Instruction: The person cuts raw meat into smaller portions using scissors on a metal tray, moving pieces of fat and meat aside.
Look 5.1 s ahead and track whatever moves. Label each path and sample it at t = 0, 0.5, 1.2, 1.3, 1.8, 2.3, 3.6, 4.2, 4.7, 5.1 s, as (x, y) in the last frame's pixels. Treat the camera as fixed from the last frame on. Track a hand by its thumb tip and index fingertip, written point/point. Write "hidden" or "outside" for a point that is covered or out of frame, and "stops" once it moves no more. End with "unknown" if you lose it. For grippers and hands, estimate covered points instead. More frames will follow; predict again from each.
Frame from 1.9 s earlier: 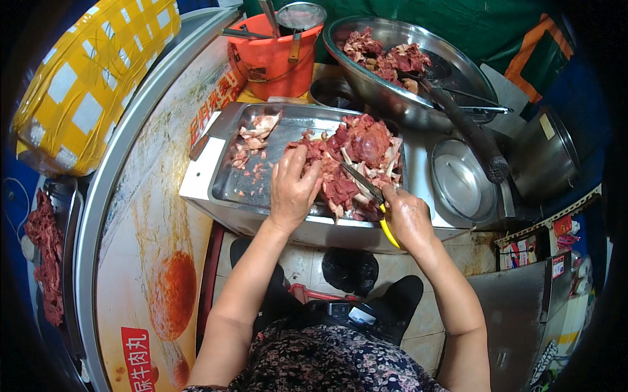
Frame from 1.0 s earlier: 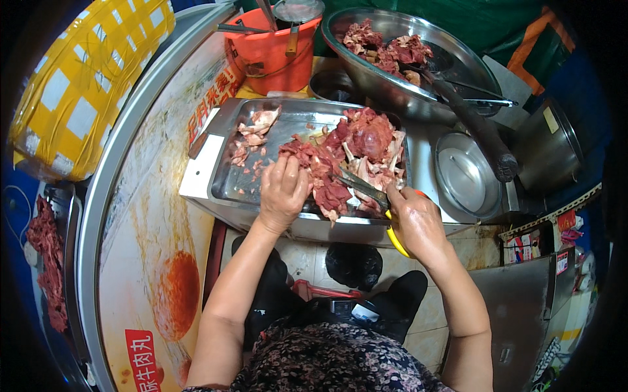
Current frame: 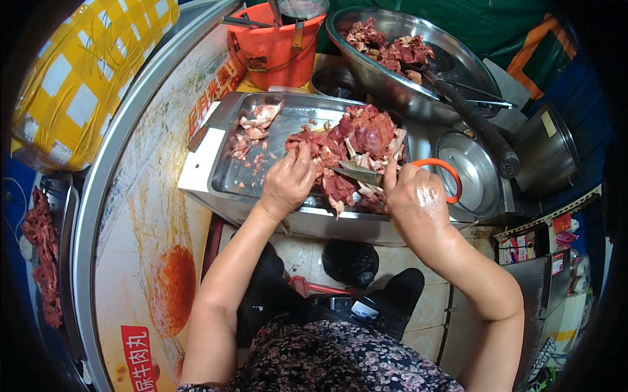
scissors with yellow and orange handles: (385, 180) (382, 176) (383, 183) (382, 185) (381, 174) (357, 163) (350, 186) (355, 196) (346, 190) (330, 179)
left hand: (309, 169)/(308, 161) (313, 172)/(309, 160) (305, 170)/(309, 156) (302, 170)/(306, 158) (310, 181)/(309, 166) (312, 182)/(308, 168) (304, 179)/(299, 173) stops
right hand: (404, 188)/(399, 165) (402, 185)/(395, 159) (403, 196)/(396, 174) (401, 197)/(396, 178) (389, 188)/(391, 174) (369, 173)/(370, 167) (364, 196)/(365, 187) (374, 206)/(375, 198) (359, 201)/(361, 191) (346, 183)/(350, 175)

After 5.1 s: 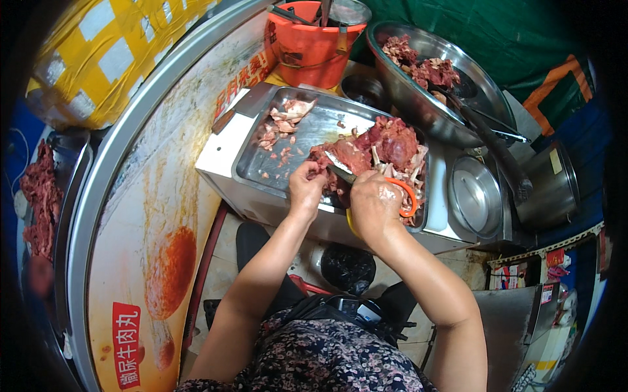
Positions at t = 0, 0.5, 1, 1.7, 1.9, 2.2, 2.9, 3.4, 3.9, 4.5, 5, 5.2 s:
scissors with yellow and orange handles: (357, 182) (364, 186) (376, 192) (358, 181) (358, 188) (364, 191) (387, 192) (385, 169) (365, 165) (388, 173) (393, 168) (397, 197)
slab of raw meat with bone: (341, 165) (342, 167) (344, 168) (341, 166) (343, 165) (346, 169) (345, 173) (347, 177) (345, 182) (343, 174) (351, 174) (352, 178)
left hand: (325, 176)/(325, 169) (331, 167)/(325, 169) (318, 160)/(321, 165) (317, 161)/(321, 169) (314, 160)/(319, 168) (316, 159)/(321, 165) (319, 159)/(322, 163) (327, 163)/(324, 167) (326, 166)/(324, 168) (324, 167)/(322, 165) (329, 168)/(326, 166) (330, 170)/(327, 168)
right hand: (372, 189)/(376, 182) (376, 195)/(376, 190) (389, 203)/(391, 195) (368, 191)/(371, 186) (366, 197)/(368, 195) (362, 204)/(368, 196) (397, 202)/(400, 192) (404, 175)/(396, 157) (382, 162)/(387, 155) (396, 185)/(385, 164) (393, 176)/(389, 158) (396, 209)/(397, 196)

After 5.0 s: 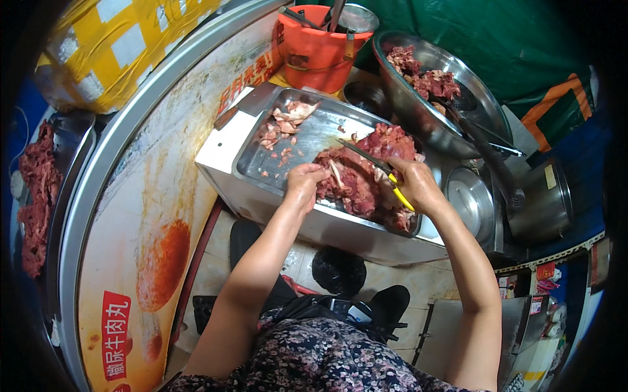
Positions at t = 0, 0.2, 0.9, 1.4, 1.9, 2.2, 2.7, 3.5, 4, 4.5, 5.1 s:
scissors with yellow and orange handles: (390, 173) (392, 202) (356, 231) (354, 222) (351, 214) (359, 221) (375, 239) (366, 234) (367, 236) (367, 236) (358, 230)
slab of raw meat with bone: (349, 177) (350, 181) (355, 186) (356, 187) (355, 182) (360, 188) (376, 200) (366, 193) (363, 190) stops
left hand: (327, 171)/(324, 169) (328, 173)/(325, 170) (340, 184)/(337, 183) (338, 185)/(336, 183) (319, 163)/(317, 164) (325, 170)/(323, 170) (346, 165)/(338, 154) (361, 159)/(357, 154) (320, 160)/(322, 159) (354, 152)/(354, 146) (363, 163)/(355, 165)
right hand: (389, 182)/(387, 164) (391, 213)/(393, 201) (358, 228)/(338, 245) (354, 221)/(334, 240) (349, 213)/(336, 221) (358, 218)/(339, 233) (373, 241)/(362, 252) (358, 240)/(348, 256) (359, 240)/(351, 258) (361, 242)/(355, 258) (351, 235)/(338, 243)

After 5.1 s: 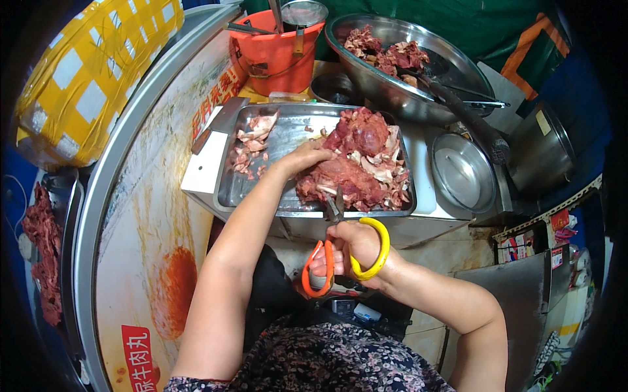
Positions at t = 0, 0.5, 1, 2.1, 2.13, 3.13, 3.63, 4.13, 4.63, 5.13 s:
scissors with yellow and orange handles: (338, 222) (350, 231) (379, 228) (378, 228) (378, 228) (400, 223) (401, 224) (401, 224) (396, 222) (382, 228)
left hand: (337, 154)/(332, 157) (326, 150)/(320, 158) (307, 162)/(295, 170) (340, 188)/(328, 165) (340, 189)/(328, 165) (337, 205)/(326, 167) (336, 206)/(325, 166) (338, 207)/(327, 166) (338, 208)/(327, 167) (339, 201)/(326, 168)
right hand: (331, 228)/(321, 240) (343, 233)/(340, 259) (375, 234)/(378, 256) (376, 229)/(377, 252) (378, 228)/(375, 249) (405, 240)/(407, 218) (413, 234)/(413, 222) (414, 238)/(411, 214) (412, 234)/(404, 210) (382, 241)/(385, 214)

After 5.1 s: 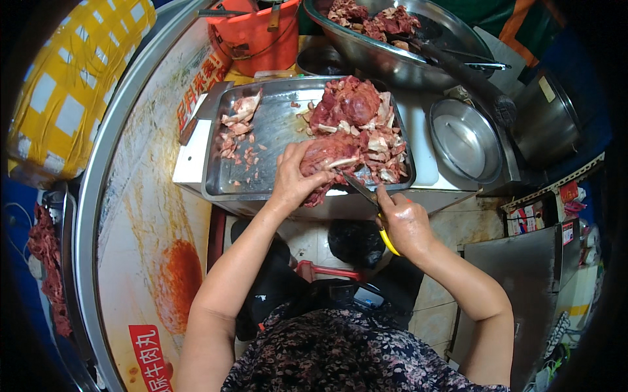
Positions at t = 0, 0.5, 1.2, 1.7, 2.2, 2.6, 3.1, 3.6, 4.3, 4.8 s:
scissors with yellow and orange handles: (379, 204) (366, 194) (362, 153) (397, 184) (406, 188) (410, 185) (406, 177) (406, 181) (387, 197) (381, 203)
right hand: (380, 218)/(381, 189) (375, 203)/(373, 181) (374, 183)/(383, 169) (404, 193)/(396, 177) (417, 198)/(400, 176) (418, 197)/(399, 175) (416, 184)/(398, 167) (415, 188)/(401, 173) (394, 209)/(380, 182) (388, 223)/(383, 193)

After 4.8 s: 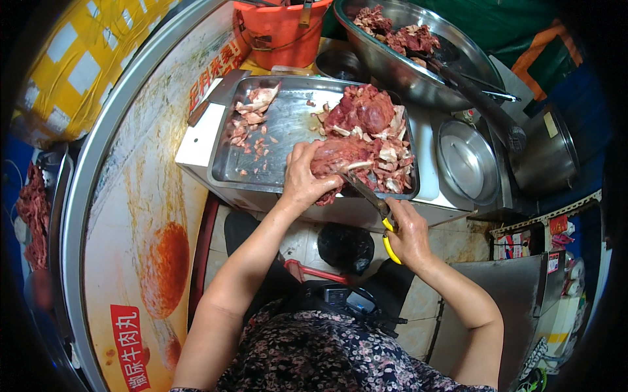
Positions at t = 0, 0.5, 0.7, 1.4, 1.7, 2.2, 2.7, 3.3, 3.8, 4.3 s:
scissors with yellow and orange handles: (384, 211) (377, 203) (377, 199) (406, 201) (403, 219) (393, 215) (390, 216) (396, 213) (383, 216) (388, 214)
slab of raw meat with bone: (341, 162) (342, 161) (343, 162) (344, 165) (344, 162) (348, 164) (351, 164) (352, 164) (356, 163) (355, 158)
left hand: (336, 182)/(320, 143) (338, 182)/(324, 146) (339, 182)/(324, 145) (342, 183)/(323, 144) (338, 177)/(327, 144) (333, 165)/(332, 164) (341, 161)/(343, 155) (351, 159)/(345, 155) (353, 162)/(350, 162) (356, 176)/(353, 177)
right hand: (388, 231)/(388, 201) (372, 223)/(372, 202) (373, 219)/(371, 201) (395, 219)/(402, 199) (403, 235)/(412, 220) (397, 231)/(406, 216) (402, 227)/(401, 208) (403, 227)/(405, 214) (384, 229)/(388, 221) (396, 230)/(398, 219)

